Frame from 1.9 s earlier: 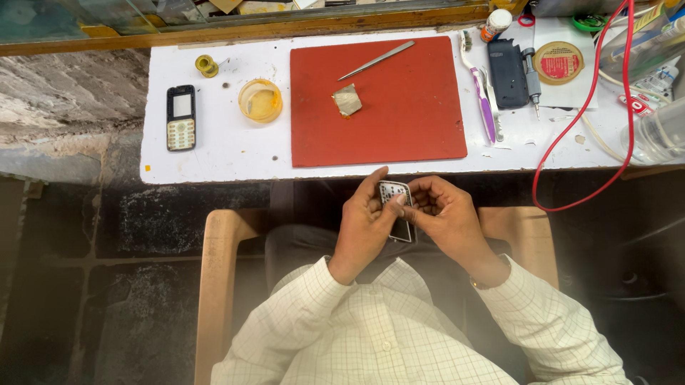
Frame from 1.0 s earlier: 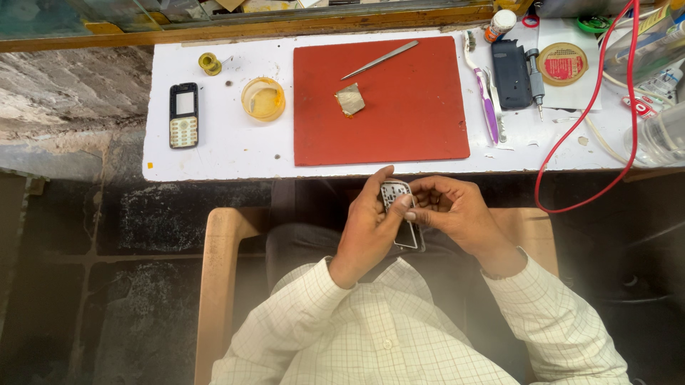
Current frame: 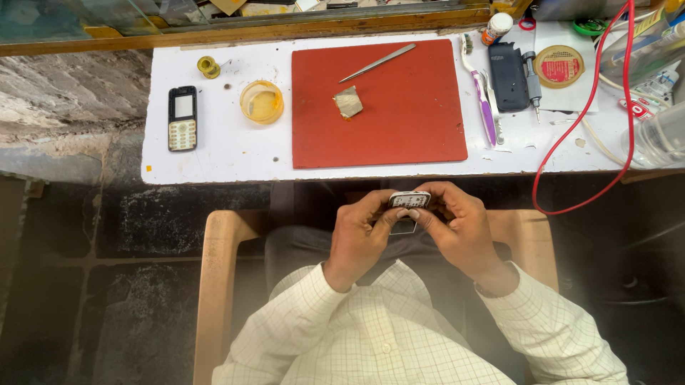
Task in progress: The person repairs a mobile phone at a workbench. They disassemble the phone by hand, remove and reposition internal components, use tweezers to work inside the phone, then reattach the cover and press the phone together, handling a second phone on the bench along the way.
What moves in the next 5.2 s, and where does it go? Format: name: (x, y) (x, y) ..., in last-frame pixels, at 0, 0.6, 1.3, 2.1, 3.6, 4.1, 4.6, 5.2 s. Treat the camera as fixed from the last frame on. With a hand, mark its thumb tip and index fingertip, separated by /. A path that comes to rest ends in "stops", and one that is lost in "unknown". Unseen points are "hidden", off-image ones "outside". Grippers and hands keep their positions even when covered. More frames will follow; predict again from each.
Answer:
opened phone body with exposed screen and keypad board: (407, 211) (413, 201) (411, 203) (418, 188) (406, 192) (403, 184) (408, 133) (402, 127)
left hand: (403, 209)/(404, 196) (406, 218)/(402, 198) (400, 216)/(398, 190) (378, 185)/(384, 159) (388, 191)/(382, 161) (405, 184)/(388, 161) (399, 137)/(396, 124) (396, 130)/(395, 119)
right hand: (415, 213)/(416, 196) (426, 196)/(427, 174) (418, 205)/(415, 189) (432, 182)/(429, 172) (431, 186)/(419, 173) (427, 187)/(423, 166) (422, 144)/(424, 126) (407, 132)/(414, 115)

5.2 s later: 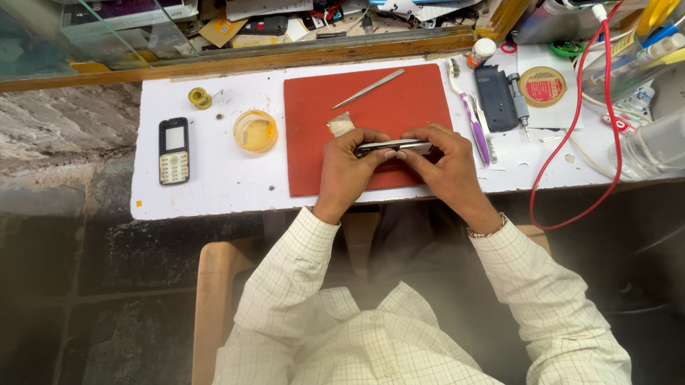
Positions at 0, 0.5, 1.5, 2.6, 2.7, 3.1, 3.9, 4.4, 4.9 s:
opened phone body with exposed screen and keypad board: (394, 148) (394, 146) (398, 143) (401, 148) (402, 148) (402, 148) (403, 148) (404, 143) (391, 202)
left hand: (388, 151)/(387, 141) (389, 148)/(388, 139) (383, 144)/(382, 134) (387, 148)/(385, 140) (386, 146)/(387, 137) (382, 143)/(385, 138) (377, 135)/(383, 136) (377, 138)/(379, 123) (392, 189)/(396, 177)
right hand: (399, 153)/(405, 136) (402, 151)/(404, 138) (404, 143)/(406, 128) (402, 146)/(407, 137) (402, 145)/(406, 136) (401, 145)/(404, 137) (402, 144)/(406, 135) (407, 138)/(407, 129) (406, 202)/(404, 187)

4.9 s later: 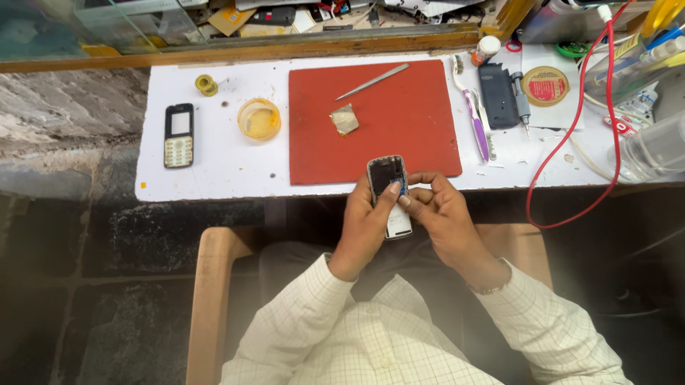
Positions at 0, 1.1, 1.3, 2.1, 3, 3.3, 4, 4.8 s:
opened phone body with exposed screen and keypad board: (391, 197) (404, 211) (404, 214) (415, 223) (401, 214) (405, 215) (411, 218) (415, 216)
left hand: (392, 184)/(397, 172) (402, 201)/(416, 182) (399, 195)/(419, 190) (414, 205)/(419, 205) (394, 194)/(408, 199) (398, 198)/(409, 202) (408, 206)/(412, 212) (399, 201)/(418, 210)
right hand: (405, 197)/(404, 182) (412, 198)/(414, 177) (412, 200)/(415, 181) (420, 202)/(416, 197) (425, 190)/(411, 182) (415, 198)/(409, 187) (416, 203)/(411, 185) (425, 190)/(413, 181)

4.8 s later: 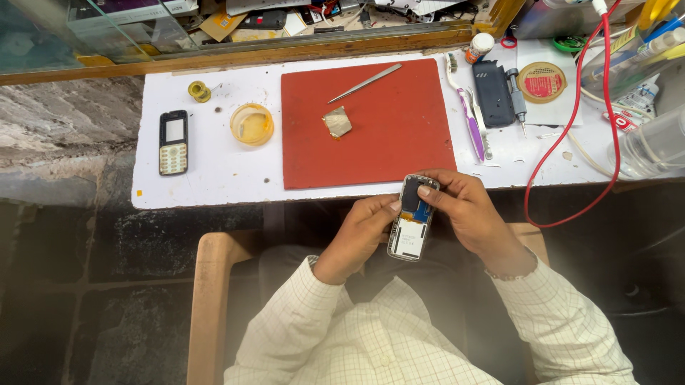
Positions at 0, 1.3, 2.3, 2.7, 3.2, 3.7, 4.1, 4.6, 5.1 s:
opened phone body with exposed screen and keypad board: (413, 217) (386, 190) (388, 192) (398, 202) (381, 186) (385, 190) (394, 194) stops
left hand: (397, 202)/(416, 211) (365, 179)/(386, 181) (366, 181)/(388, 185) (374, 189)/(399, 196) (377, 186)/(385, 175) (364, 189)/(359, 173) (377, 201)/(370, 189) (380, 207)/(374, 193) (383, 203)/(377, 186)
right hand: (423, 190)/(411, 181) (398, 237)/(394, 203) (405, 233)/(402, 209) (417, 205)/(420, 196) (402, 200)/(414, 161) (413, 198)/(409, 184) (416, 197)/(417, 182) (418, 199)/(420, 189) (415, 196)/(413, 184)

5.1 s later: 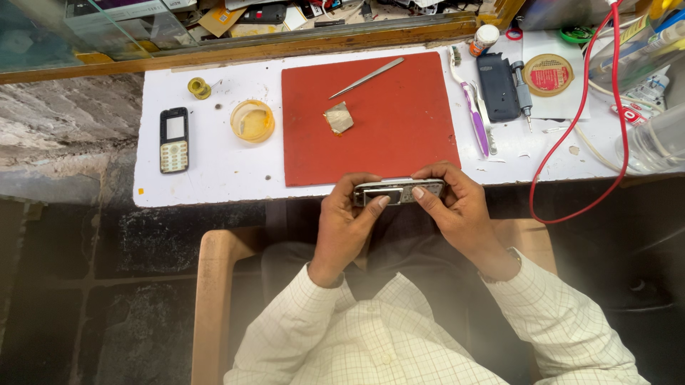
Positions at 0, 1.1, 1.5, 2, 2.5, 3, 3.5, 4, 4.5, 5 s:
opened phone body with exposed screen and keypad board: (398, 192) (375, 144) (383, 146) (385, 148) (388, 148) (385, 145) (388, 149) stops
metal tweezers: (368, 77) (368, 77) (368, 77) (368, 80) (434, 65) (508, 99) (488, 116) (505, 126) (498, 128) (497, 128)
left hand: (386, 200)/(379, 182) (373, 147)/(361, 132) (384, 147)/(372, 135) (387, 148)/(375, 134) (390, 150)/(377, 136) (390, 145)/(374, 133) (391, 150)/(374, 136) (394, 152)/(371, 118) stops
right hand: (418, 192)/(416, 180) (542, 136)/(547, 131) (495, 136)/(498, 126) (387, 75)/(368, 65) (449, 85)/(451, 60) (516, 123)/(513, 93) (474, 118)/(469, 119) (481, 135)/(481, 127) (479, 136)/(480, 128) (474, 139)/(479, 129)

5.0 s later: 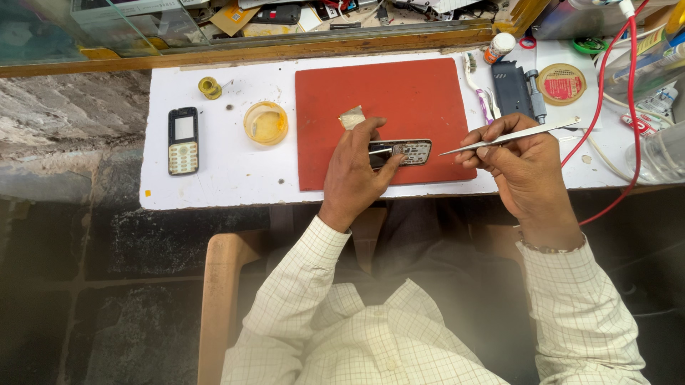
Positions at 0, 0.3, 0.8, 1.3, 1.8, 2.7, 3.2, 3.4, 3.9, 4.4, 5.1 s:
opened phone body with exposed screen and keypad board: (398, 153) (398, 153) (399, 154) (402, 154) (402, 159) (401, 157) (395, 157) (395, 157) (396, 157) (395, 158) (384, 159)
metal tweezers: (511, 136) (510, 134) (514, 129) (461, 138) (447, 138) (440, 140) (444, 139) (444, 138) (447, 134) (440, 143) (417, 178)
left hand: (402, 158)/(381, 121) (403, 158)/(382, 122) (403, 158)/(381, 120) (402, 158)/(379, 132) (399, 170)/(381, 152) (386, 161)/(381, 150) (378, 154)/(379, 142) (385, 155)/(381, 141) (386, 155)/(387, 147) (385, 153)/(387, 145) (385, 147)/(386, 141)
right hand: (483, 146)/(489, 135) (481, 146)/(489, 133) (497, 146)/(498, 134) (424, 149)/(430, 128) (417, 149)/(422, 131) (411, 150)/(416, 134) (411, 148)/(415, 131) (411, 147)/(415, 130) (413, 144)/(422, 127) (407, 149)/(415, 132) (396, 163)/(402, 163)

